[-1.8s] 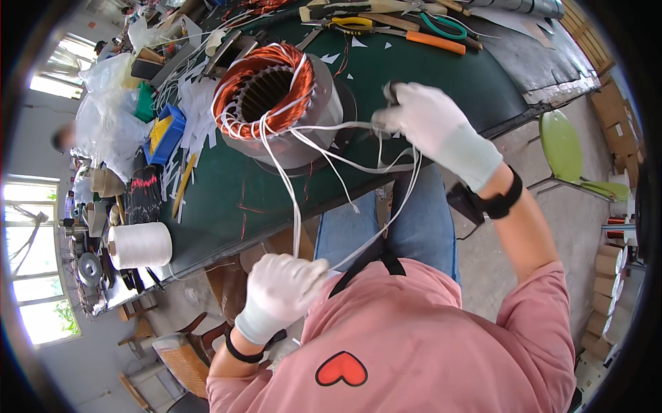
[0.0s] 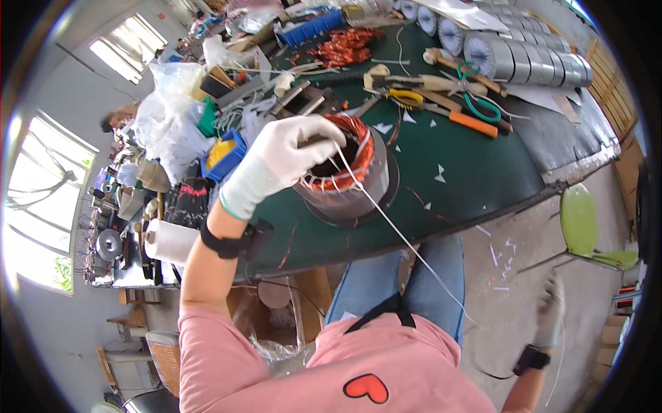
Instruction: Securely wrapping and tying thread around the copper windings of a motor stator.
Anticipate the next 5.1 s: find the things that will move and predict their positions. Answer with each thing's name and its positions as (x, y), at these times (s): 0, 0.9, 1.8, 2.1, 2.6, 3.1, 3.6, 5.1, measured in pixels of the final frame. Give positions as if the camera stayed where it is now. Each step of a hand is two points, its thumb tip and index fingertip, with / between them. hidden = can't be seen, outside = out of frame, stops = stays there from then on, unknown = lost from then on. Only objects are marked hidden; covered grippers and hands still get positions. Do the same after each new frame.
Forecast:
white binding thread: (398, 232) (342, 221) (384, 186) (412, 237) (431, 246) (429, 235) (353, 205) (408, 233)
thin metal lacing needle: hidden (353, 210) hidden hidden (558, 265) (525, 301) (341, 221) hidden
left hand: (329, 150)/(336, 144) (343, 204)/(361, 185) (354, 186)/(347, 183) (323, 196)/(326, 182) (346, 186)/(349, 173) (363, 267)/(376, 258) (315, 162)/(328, 151) (369, 250)/(384, 236)
right hand: (556, 281)/(552, 273) (364, 237)/(354, 249) (468, 231)/(425, 248) (561, 280)/(547, 281) (555, 278)/(544, 300) (575, 292)/(568, 287) (354, 235)/(337, 249) (541, 290)/(542, 277)

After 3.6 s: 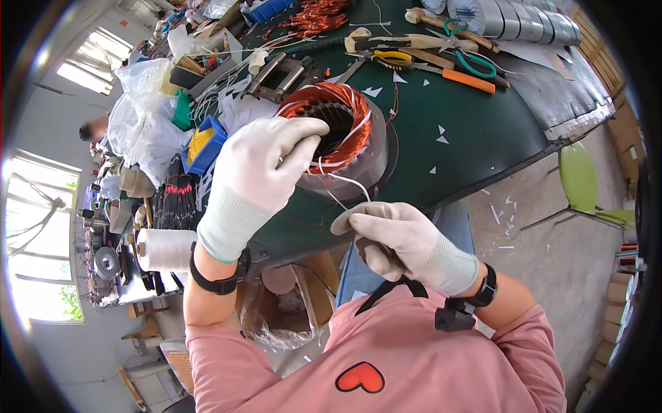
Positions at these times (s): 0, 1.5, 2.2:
white binding thread: (352, 182) (412, 203) (361, 180)
left hand: (301, 138)/(315, 124) (377, 232)/(393, 214) (348, 167)/(340, 156)
right hand: (357, 217)/(340, 234) (551, 250)/(550, 236) (363, 222)/(362, 221)

